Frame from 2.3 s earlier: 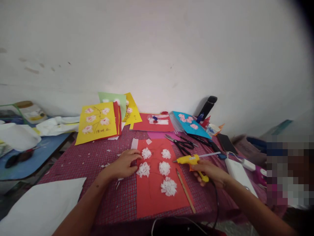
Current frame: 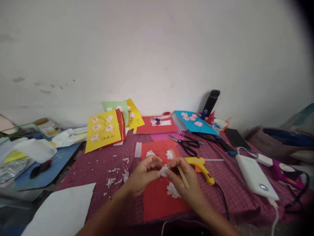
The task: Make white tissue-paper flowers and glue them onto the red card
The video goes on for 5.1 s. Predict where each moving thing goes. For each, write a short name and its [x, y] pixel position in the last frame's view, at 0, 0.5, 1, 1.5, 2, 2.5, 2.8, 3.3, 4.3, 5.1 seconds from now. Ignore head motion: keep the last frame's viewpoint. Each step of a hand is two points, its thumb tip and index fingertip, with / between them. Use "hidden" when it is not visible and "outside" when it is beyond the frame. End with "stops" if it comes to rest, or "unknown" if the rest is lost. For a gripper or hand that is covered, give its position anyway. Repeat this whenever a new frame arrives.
wooden pencil: [183, 176] [177, 173] [181, 172] [172, 174] [176, 171] [177, 167] [178, 167] [180, 168] [177, 197] [161, 200]
small tissue-paper square: [164, 171] [159, 169] [155, 162] [155, 161] [157, 162] [158, 163] [159, 165] [161, 167] [161, 196] [151, 181]
left hand: [164, 175]/[163, 166] [158, 174]/[159, 163] [155, 163]/[155, 164] [155, 164]/[156, 163] [157, 167]/[160, 163] [157, 164]/[160, 165] [156, 167]/[161, 165] [158, 168]/[162, 168] [158, 198]/[163, 201] [149, 185]/[150, 188]
right hand: [168, 170]/[171, 169] [163, 168]/[166, 168] [173, 168]/[166, 159] [167, 176]/[159, 170] [171, 171]/[164, 167] [174, 162]/[170, 166] [175, 161]/[172, 165] [176, 162]/[173, 166] [170, 193]/[169, 203] [159, 200]/[150, 195]

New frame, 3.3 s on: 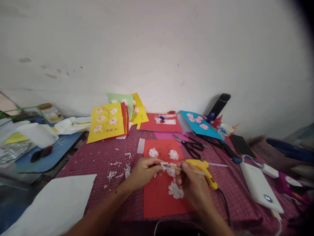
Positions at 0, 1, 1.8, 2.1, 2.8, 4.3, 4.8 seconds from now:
wooden pencil: [185, 169] [181, 199] [162, 199] [162, 194] [161, 192] [201, 186] [204, 186]
small tissue-paper square: [166, 166] [163, 196] [152, 178] [150, 177] hidden hidden hidden
left hand: [163, 167]/[166, 167] [161, 197]/[165, 200] [151, 182]/[151, 185] [147, 182]/[149, 182] [147, 186]/[147, 190] [161, 177]/[162, 172] [159, 165]/[159, 167]
right hand: [183, 163]/[178, 167] [174, 193]/[172, 204] [161, 199]/[153, 193] [161, 195]/[153, 189] [159, 192]/[153, 187] [198, 186]/[196, 187] [201, 186]/[199, 186]

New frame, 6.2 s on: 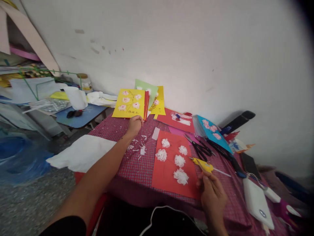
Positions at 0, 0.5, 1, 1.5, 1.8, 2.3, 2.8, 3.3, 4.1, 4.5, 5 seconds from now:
wooden pencil: [203, 171] [205, 179] [203, 180] [198, 189] [199, 189] [203, 192] stops
left hand: [141, 123]/[142, 123] [143, 122]/[144, 121] [147, 124]/[148, 119] [149, 133]/[150, 127] [148, 133]/[149, 126] [148, 130]/[149, 125] [146, 125]/[147, 125] [144, 126]/[146, 125] [142, 126]/[143, 128] [143, 124]/[146, 120] [143, 124]/[145, 116]
right hand: [205, 176]/[203, 175] [199, 177]/[197, 174] [197, 178]/[194, 178] [195, 192]/[190, 186] [196, 192]/[191, 186] [198, 192]/[195, 187] [201, 191]/[198, 187] [201, 190]/[198, 187] [202, 192]/[199, 189] stops

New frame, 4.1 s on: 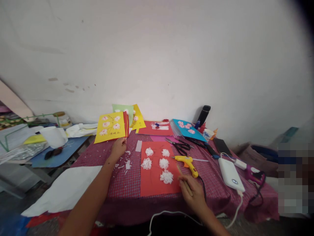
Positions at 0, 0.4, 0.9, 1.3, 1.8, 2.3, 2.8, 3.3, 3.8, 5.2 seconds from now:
left hand: [124, 143]/[126, 145] [125, 141]/[127, 137] [125, 141]/[125, 134] stops

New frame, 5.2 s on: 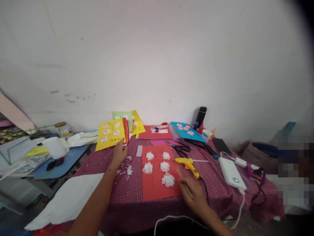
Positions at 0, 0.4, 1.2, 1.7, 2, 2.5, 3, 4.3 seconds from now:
wooden pencil: [184, 183] [184, 183] [184, 183] [185, 183] [185, 183] [184, 183] [184, 183] [141, 140]
left hand: [126, 147]/[124, 138] [126, 147]/[124, 138] [126, 147]/[125, 138] [126, 147]/[125, 138] [126, 147]/[125, 138] [135, 151]/[133, 144] [139, 154]/[137, 157] unknown
right hand: [182, 184]/[179, 183] [182, 184]/[179, 184] [182, 185]/[179, 184] [182, 185]/[179, 184] [182, 184]/[179, 184] [181, 185]/[179, 184] [181, 184]/[178, 184] [142, 147]/[143, 145]

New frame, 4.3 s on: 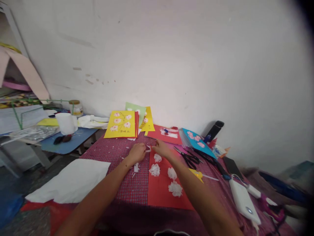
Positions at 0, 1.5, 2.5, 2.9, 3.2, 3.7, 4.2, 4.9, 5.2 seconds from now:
wooden pencil: [152, 138] [146, 146] stops
black and grey pen: hidden hidden [196, 150] [205, 196] [200, 200] [195, 201] [194, 201] [199, 207] [202, 218]
right hand: [151, 146]/[153, 144] [206, 172]/[206, 169] [199, 156]/[196, 152] [200, 185]/[199, 179] [193, 188]/[188, 181] [192, 194]/[185, 181] [192, 193]/[186, 180] [192, 192]/[188, 185] [194, 199]/[187, 191]

